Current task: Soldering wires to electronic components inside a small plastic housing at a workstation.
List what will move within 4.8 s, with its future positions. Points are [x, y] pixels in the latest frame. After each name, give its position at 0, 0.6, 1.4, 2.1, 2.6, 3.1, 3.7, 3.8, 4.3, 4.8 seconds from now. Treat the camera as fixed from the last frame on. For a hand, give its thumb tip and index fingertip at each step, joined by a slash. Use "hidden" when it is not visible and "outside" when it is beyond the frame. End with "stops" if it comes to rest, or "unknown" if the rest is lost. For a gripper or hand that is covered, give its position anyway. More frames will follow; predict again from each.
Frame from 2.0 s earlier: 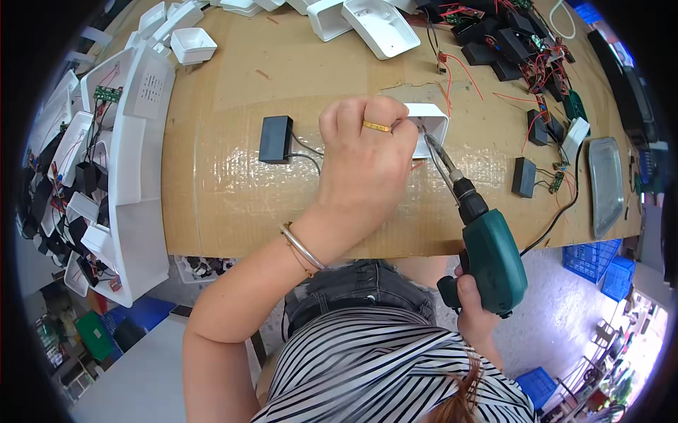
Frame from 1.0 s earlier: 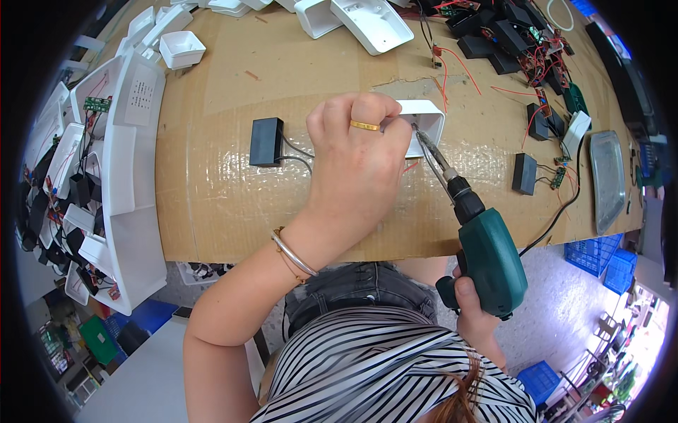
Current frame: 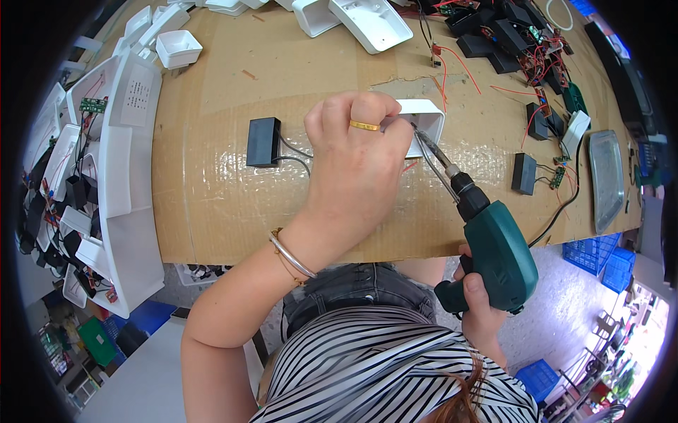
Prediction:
green soldering gun: [498, 250] [501, 254] [497, 249] [498, 249] [503, 261] [509, 269] [514, 282] [509, 282] [497, 268] [495, 255]
left hand: [399, 155]/[394, 139] [397, 152]/[394, 139] [394, 151]/[393, 140] [396, 150]/[395, 139] [399, 154]/[395, 138] [401, 153]/[393, 137] [397, 172]/[389, 157] [398, 161]/[390, 149] [392, 133]/[389, 128] [391, 136]/[387, 128]
right hand: [467, 277]/[474, 245] [472, 281]/[475, 243] [468, 278]/[470, 242] [466, 276]/[472, 243] [474, 288]/[478, 245] [481, 296]/[480, 247] [485, 310]/[485, 253] [480, 309]/[483, 254] [464, 292]/[477, 246] [461, 279]/[470, 237]

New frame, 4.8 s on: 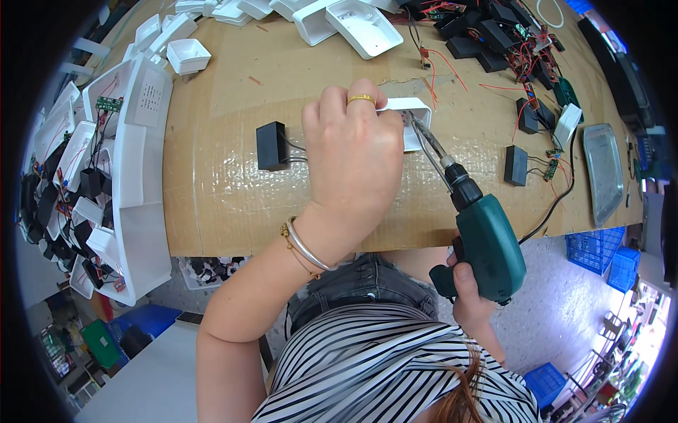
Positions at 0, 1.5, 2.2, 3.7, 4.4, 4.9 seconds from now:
green soldering gun: [489, 243] [488, 230] [507, 263] [516, 193] [531, 204] [529, 197]
white plastic housing: [404, 124] [406, 122] [403, 122] [47, 260] [110, 359] [230, 288]
black module with wired circuit board: [271, 146] [270, 146] [270, 146] hidden [130, 291] [245, 293]
left hand: [385, 132]/[381, 125] [381, 131]/[377, 125] [379, 132]/[377, 125] [39, 256]/[47, 249] [113, 326]/[114, 320] [218, 285]/[221, 283]
right hand: [457, 267]/[465, 228] [456, 255]/[466, 227] [477, 283]/[477, 237] [497, 221]/[491, 205] [511, 217]/[509, 192] [511, 209]/[505, 186]

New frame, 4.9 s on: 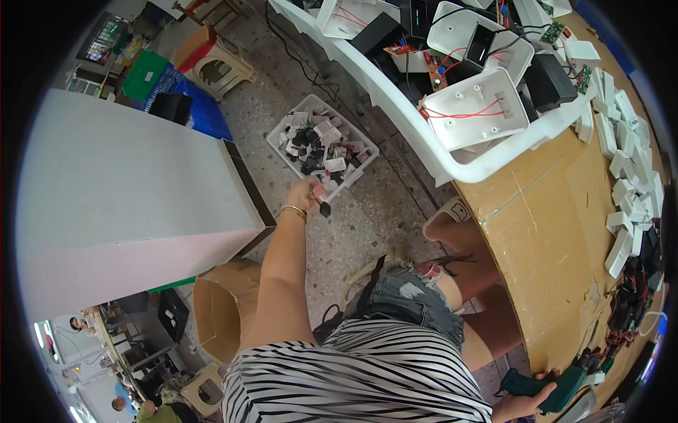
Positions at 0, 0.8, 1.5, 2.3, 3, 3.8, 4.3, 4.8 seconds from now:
green soldering gun: [561, 388] [560, 391] [557, 390] [560, 399] [561, 398] [560, 400] [551, 408] [543, 413]
white plastic housing: [619, 254] [619, 254] [600, 251] [570, 279] [573, 280] [562, 293] [566, 303] [568, 310]
black module with wired circuit board: hidden hidden hidden [604, 292] [580, 249] [567, 262] [564, 265] [570, 275]
left hand: [316, 177]/[319, 179] [569, 310]/[574, 296] [602, 243]/[616, 222] [599, 299]/[603, 301] [585, 295]/[585, 290] [557, 332]/[563, 327] [567, 322]/[570, 320] [569, 330]/[577, 335]
right hand: [553, 384]/[557, 372] [550, 394]/[554, 376] [548, 395]/[553, 373] [552, 402]/[559, 382] [552, 401]/[561, 380] [552, 404]/[560, 381] [542, 413]/[551, 388] [533, 418]/[541, 391]

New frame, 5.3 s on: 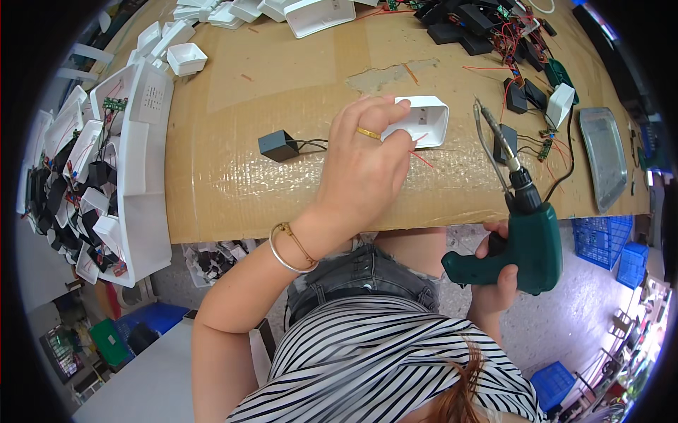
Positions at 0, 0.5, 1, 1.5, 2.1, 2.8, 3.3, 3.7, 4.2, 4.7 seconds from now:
green soldering gun: [533, 245] [505, 254] [503, 243] [504, 241] [505, 239] [511, 235] [512, 235] [520, 248] [530, 265] [532, 267]
white plastic housing: [413, 122] [420, 124] [424, 126] [425, 126] [426, 127] [426, 129] [428, 128] [427, 127] stops
left hand: [404, 149]/[403, 145] [404, 148]/[402, 142] [408, 147]/[403, 142] [407, 150]/[402, 142] [407, 151]/[402, 144] [402, 148]/[410, 141] [408, 150]/[403, 144] [408, 151]/[403, 145] [404, 151]/[414, 137] [412, 160]/[411, 149]
right hand: [516, 272]/[502, 223] [477, 275]/[490, 232] [473, 264]/[489, 227] [475, 261]/[489, 227] [475, 261]/[488, 229] [479, 259]/[488, 234] [478, 259]/[487, 234] [493, 271]/[495, 236] [502, 286]/[501, 245] [502, 290]/[505, 245]

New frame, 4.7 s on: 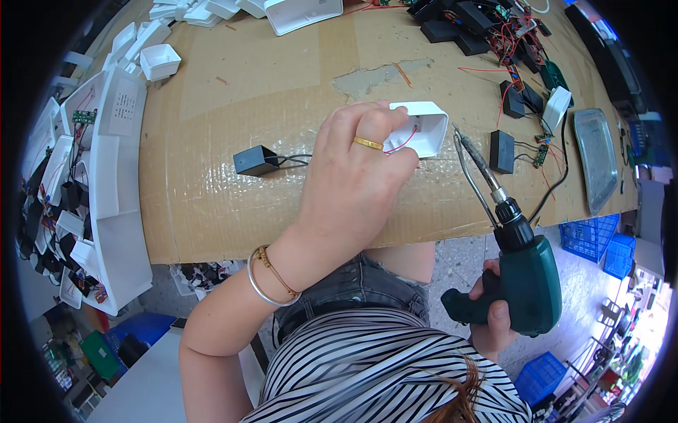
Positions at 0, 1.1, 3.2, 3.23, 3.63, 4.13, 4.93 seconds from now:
green soldering gun: [529, 281] [500, 250] [503, 241] [503, 242] [522, 286] [539, 281] [550, 189]
white plastic housing: [411, 130] [415, 130] [416, 129] [417, 129] [418, 130] [420, 124] [232, 282]
black module with wired circuit board: [255, 161] [255, 162] [256, 161] [256, 161] [255, 162] [260, 154] [221, 341]
left hand: [403, 171]/[403, 160] [393, 147]/[392, 133] [395, 136]/[392, 139] [395, 136]/[393, 138] [393, 144]/[392, 133] [396, 144]/[397, 126] [238, 309]/[223, 278]
right hand: [499, 309]/[500, 257] [469, 275]/[482, 234] [469, 265]/[481, 236] [470, 266]/[482, 235] [489, 303]/[498, 256] [512, 300]/[513, 252] [520, 217]/[524, 184]

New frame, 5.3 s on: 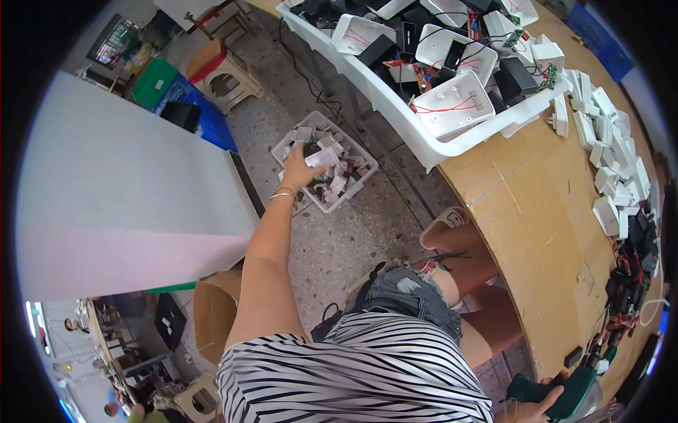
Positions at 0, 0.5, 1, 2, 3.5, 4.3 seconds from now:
green soldering gun: [570, 393] [566, 388] [561, 383] [566, 379] stops
white plastic housing: [606, 216] [606, 216] [580, 253] [572, 287] stops
black module with wired circuit board: hidden hidden hidden [640, 235] [560, 237] [544, 250]
left hand: [325, 171]/[303, 152] [575, 254]/[580, 235] [578, 247]/[583, 238] [645, 226]/[641, 232] [570, 253]/[563, 246] [560, 295]/[565, 289]
right hand: [557, 385]/[567, 380] [557, 390]/[565, 371] stops

